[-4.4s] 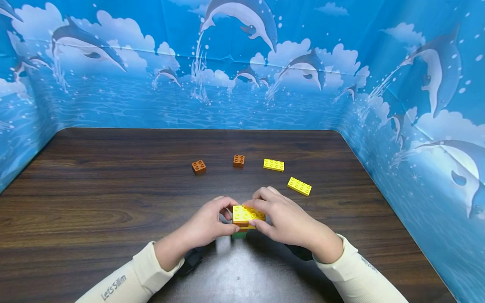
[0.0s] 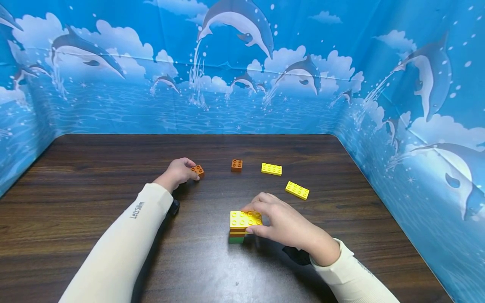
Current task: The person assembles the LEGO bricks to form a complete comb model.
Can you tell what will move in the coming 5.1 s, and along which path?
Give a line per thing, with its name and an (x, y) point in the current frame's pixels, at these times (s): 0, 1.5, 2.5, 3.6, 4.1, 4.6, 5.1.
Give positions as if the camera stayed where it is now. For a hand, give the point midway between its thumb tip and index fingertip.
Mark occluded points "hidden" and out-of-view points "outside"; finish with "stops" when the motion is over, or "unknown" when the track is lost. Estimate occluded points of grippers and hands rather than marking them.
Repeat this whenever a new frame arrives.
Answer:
brown 2x2 LEGO brick: (198, 171) (205, 170) (228, 197) (235, 213) stops
left hand: (191, 173) (199, 171) (224, 197) (230, 216) stops

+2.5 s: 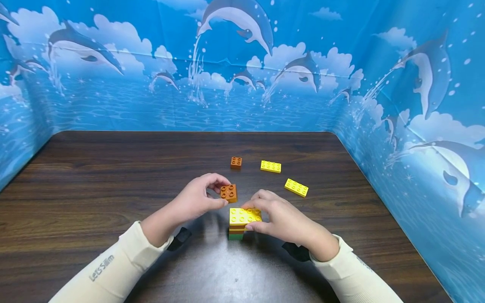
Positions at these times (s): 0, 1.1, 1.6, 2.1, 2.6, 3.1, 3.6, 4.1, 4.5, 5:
brown 2x2 LEGO brick: (228, 194) (235, 211) stops
left hand: (223, 194) (229, 213) stops
right hand: (239, 220) (239, 219) (240, 220) (238, 217) (237, 214) (238, 214) (237, 215) (238, 211) (254, 196) (272, 185)

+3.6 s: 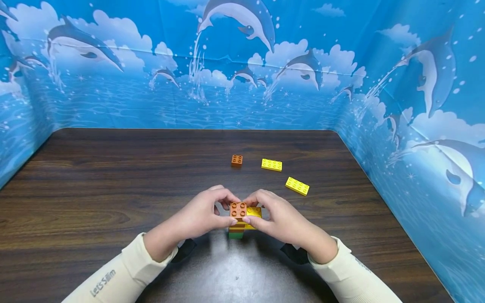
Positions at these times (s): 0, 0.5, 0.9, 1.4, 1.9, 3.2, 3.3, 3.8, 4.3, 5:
yellow 2x4 LEGO plate: (297, 186) (297, 186) (297, 186) (297, 186) (295, 183) (292, 183) (290, 183) (279, 184) (269, 189) (258, 200)
right hand: (238, 214) (239, 210) (255, 195) (273, 184) (286, 182) (287, 184) (285, 184) (273, 185) (261, 191) (249, 200)

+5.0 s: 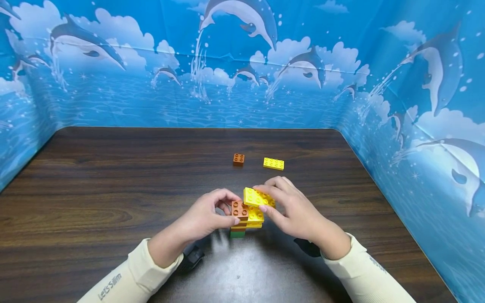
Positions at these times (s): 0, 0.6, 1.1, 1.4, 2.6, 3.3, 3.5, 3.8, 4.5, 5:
brown 2x2 LEGO brick: (239, 210) (241, 216) (241, 217) stops
yellow 2x4 LEGO plate: (259, 199) (251, 205) stops
right hand: (251, 199) (242, 205) (240, 207) (239, 207) (240, 210) (240, 210) (240, 210) (240, 211) (247, 162) (239, 153)

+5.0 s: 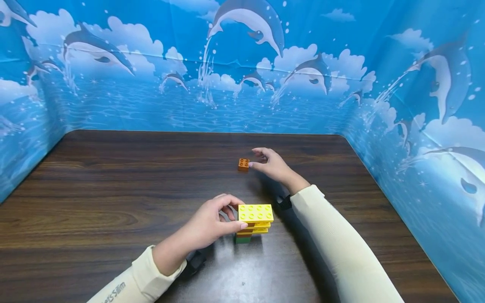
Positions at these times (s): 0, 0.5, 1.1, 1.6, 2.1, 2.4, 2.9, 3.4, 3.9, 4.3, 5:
brown 2x2 LEGO brick: (243, 164) (243, 164) (243, 163) (244, 163) (245, 164) (246, 170) (254, 187) (254, 202) (251, 210) stops
right hand: (245, 157) (240, 159) (238, 163) (238, 164) (239, 164) (241, 170) (247, 187) (246, 202) (243, 210) stops

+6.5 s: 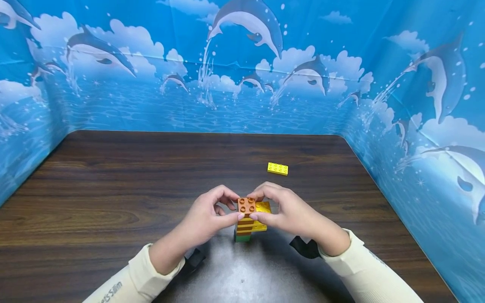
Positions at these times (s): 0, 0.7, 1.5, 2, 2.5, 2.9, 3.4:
right hand: (244, 210) (254, 186) (266, 161) (269, 165) (272, 168) (273, 168) (274, 164)

